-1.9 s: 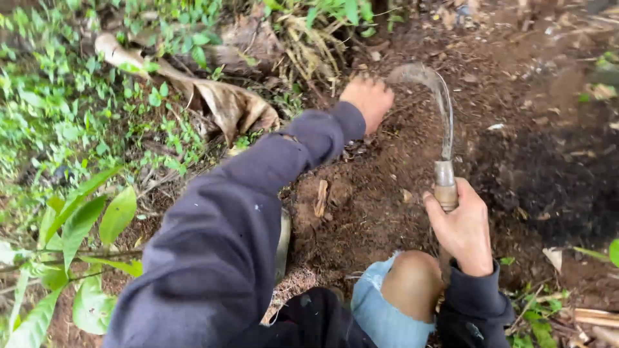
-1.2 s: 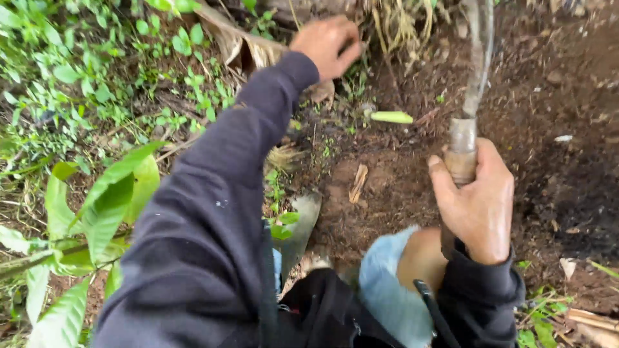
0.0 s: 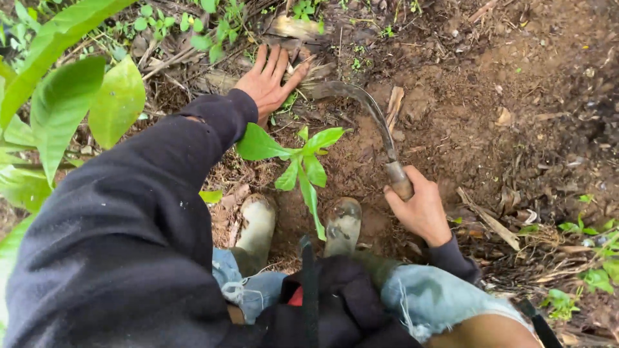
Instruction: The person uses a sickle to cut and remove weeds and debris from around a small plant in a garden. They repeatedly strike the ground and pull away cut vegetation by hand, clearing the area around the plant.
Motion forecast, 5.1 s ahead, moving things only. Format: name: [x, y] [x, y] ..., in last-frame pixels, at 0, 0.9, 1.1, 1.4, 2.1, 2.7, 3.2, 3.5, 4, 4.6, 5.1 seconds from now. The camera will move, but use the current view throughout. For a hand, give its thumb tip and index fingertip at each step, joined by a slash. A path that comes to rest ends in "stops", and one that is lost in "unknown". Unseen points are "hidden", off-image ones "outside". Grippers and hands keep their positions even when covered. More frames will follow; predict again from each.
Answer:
curved sickle with wooden handle: [390, 150] [444, 141] [387, 102] [350, 107] [336, 126] [249, 84] [287, 29] [313, 118] [354, 20] [370, 35] [321, 130]
bundle of dried banana leaves: outside outside outside outside outside outside outside outside outside outside [261, 6]
left hand: [269, 127]/[305, 66] [268, 1]/outside [274, 85]/[289, 23] [281, 116]/[289, 99] [252, 76]/[263, 25] [233, 108]/[233, 95] [218, 125]/[212, 84] [208, 108]/[210, 68] [206, 104]/[216, 56] [225, 89]/[231, 34] [255, 81]/[250, 10]
right hand: [387, 190]/[396, 185] [408, 174]/[414, 171] [367, 147]/[379, 140] [343, 140]/[351, 135] [337, 182]/[344, 171] [264, 109]/[264, 86] [297, 75]/[301, 58] [316, 157]/[327, 134] [338, 75]/[350, 50] [348, 82]/[357, 70] [322, 173]/[320, 165]

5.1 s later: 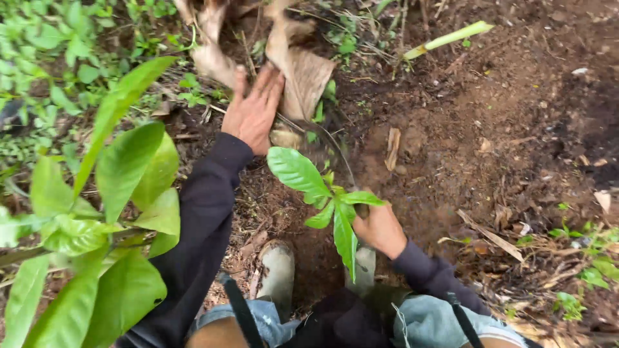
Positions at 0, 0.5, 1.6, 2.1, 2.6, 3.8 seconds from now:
curved sickle with wooden handle: [348, 172] [353, 144] [425, 202] [401, 211] [450, 211] [403, 129]
bundle of dried banana leaves: [287, 72] [295, 96] [279, 79] [259, 81] [353, 96] [288, 127]
left hand: [283, 134]/[281, 77] [296, 125]/[300, 115] [269, 89]/[280, 59] [245, 104]/[274, 65] [334, 157]/[384, 147] [283, 130]/[297, 115]
right hand: [354, 212]/[351, 204] [356, 179]/[362, 158] [414, 236]/[421, 238] [398, 237]/[399, 225] [425, 233]/[437, 243] [393, 160]/[398, 148]

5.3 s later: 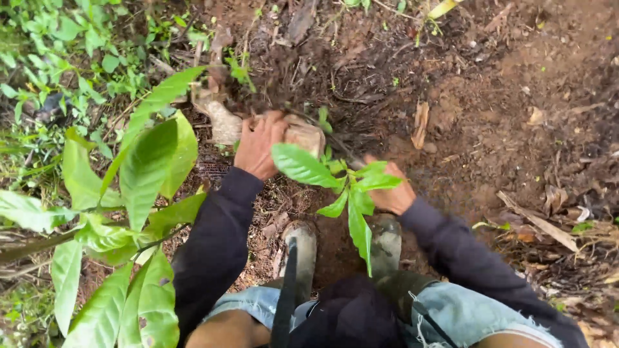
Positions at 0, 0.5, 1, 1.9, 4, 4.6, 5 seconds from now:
curved sickle with wooden handle: [346, 152] [357, 119] [355, 157] [431, 159] [526, 257] [447, 186] [423, 114]
bundle of dried banana leaves: [276, 133] [267, 143] [267, 143] [354, 100] outside stops
left hand: [285, 144]/[286, 126] [262, 159]/[279, 132] [263, 162]/[283, 133] [339, 107]/[378, 73] [403, 104]/[431, 74] [326, 66]/[336, 54] [351, 86]/[346, 51]
right hand: [358, 181]/[359, 169] [374, 149]/[378, 138] [373, 187]/[371, 184] [420, 200]/[435, 202] [499, 285]/[505, 285] [430, 222]/[441, 228] [405, 159]/[420, 166]

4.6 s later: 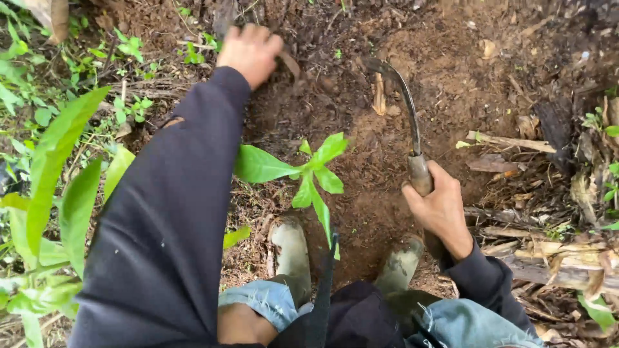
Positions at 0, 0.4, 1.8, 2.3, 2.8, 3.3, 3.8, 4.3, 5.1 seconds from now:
curved sickle with wooden handle: [416, 145] [368, 79] outside [289, 76] [295, 62] [199, 41] [264, 74] [327, 86] [225, 77]
bunch of weeds, twigs and dry leaf scraps: hidden hidden [256, 104] [256, 104] [232, 86] [250, 83] [248, 103] [274, 88] [249, 143]
left hand: [266, 58]/[272, 43] [297, 71]/[280, 37] [225, 112]/[225, 84] [211, 112]/[203, 76] [184, 84]/[185, 45] [216, 82]/[212, 66] [211, 133]/[202, 113] [240, 123]/[201, 51] [237, 135]/[218, 125]
right hand: [409, 186]/[422, 189] [364, 130]/[379, 132] [267, 44]/[277, 51] [302, 114]/[303, 107] [303, 109]/[305, 104] [235, 70]/[233, 65] [283, 111]/[286, 103] [339, 132]/[348, 128] [249, 114]/[249, 108]

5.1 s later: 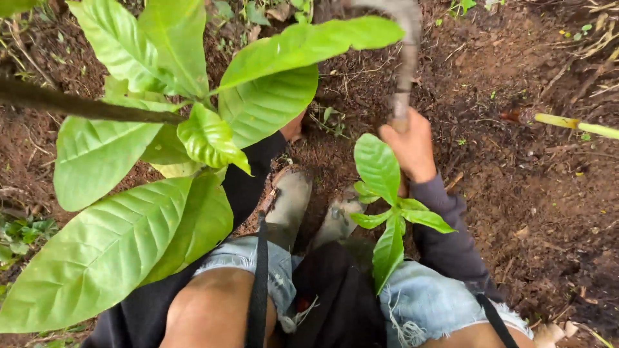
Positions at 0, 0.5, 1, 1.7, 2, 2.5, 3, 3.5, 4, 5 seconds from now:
curved sickle with wooden handle: [403, 87] [402, 58] [368, 44] [389, 116] [432, 102] [428, 113] [439, 128] [479, 169] [491, 206] [467, 179]
bunch of weeds, twigs and dry leaf scraps: [324, 118] [335, 102] [321, 95] [336, 88] [342, 91] [348, 127] [354, 107] [386, 135] [416, 129] [401, 102]
left hand: [340, 116]/[336, 93] [338, 64]/[335, 65] [318, 73]/[298, 58] [311, 52]/[316, 21] [326, 68]/[335, 40] [326, 146]/[347, 112] [321, 115]/[356, 84] [376, 119]/[409, 112] [429, 129]/[450, 136] [395, 98]/[455, 73]
right hand: [384, 127]/[389, 124] [392, 107]/[397, 96] [367, 96]/[370, 89] [406, 131]/[394, 148] [416, 139]/[420, 144] [408, 152]/[415, 148] [418, 162]/[425, 161] [450, 195]/[466, 209] [460, 227]/[474, 241] [437, 207]/[439, 206]

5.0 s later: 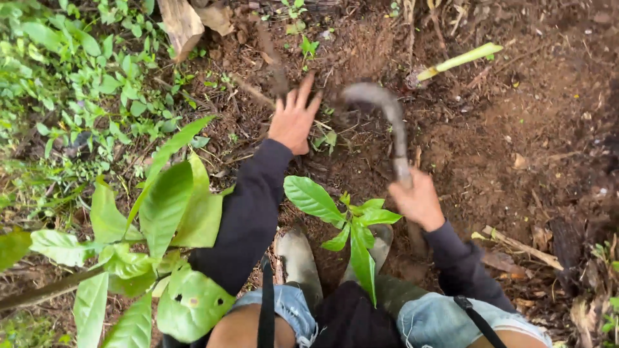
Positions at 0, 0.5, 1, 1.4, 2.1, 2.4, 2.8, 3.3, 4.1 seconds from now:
curved sickle with wooden handle: [400, 153] [365, 95] [358, 66] [317, 48] [269, 56] [269, 19] [329, 67] [321, 97] [368, 128]
bunch of weeds, twigs and dry leaf scraps: [319, 130] [299, 93] [300, 47] [264, 65] [215, 43] [225, 30] [272, 91] [272, 103] [315, 96]
left hand: [293, 136]/[317, 94] [278, 110]/[285, 83] [299, 70]/[284, 30] [255, 89]/[248, 65] [205, 73]/[162, 4] [219, 63]/[210, 27] [258, 116]/[270, 103] [252, 145]/[269, 107] [294, 121]/[310, 100]
right hand: [395, 190]/[397, 187] [359, 131]/[363, 122] [353, 103]/[362, 107] [323, 86]/[326, 86] [284, 96]/[287, 90] [281, 62]/[283, 59] [331, 108]/[334, 105] [325, 137]/[327, 130] [363, 164]/[369, 161]

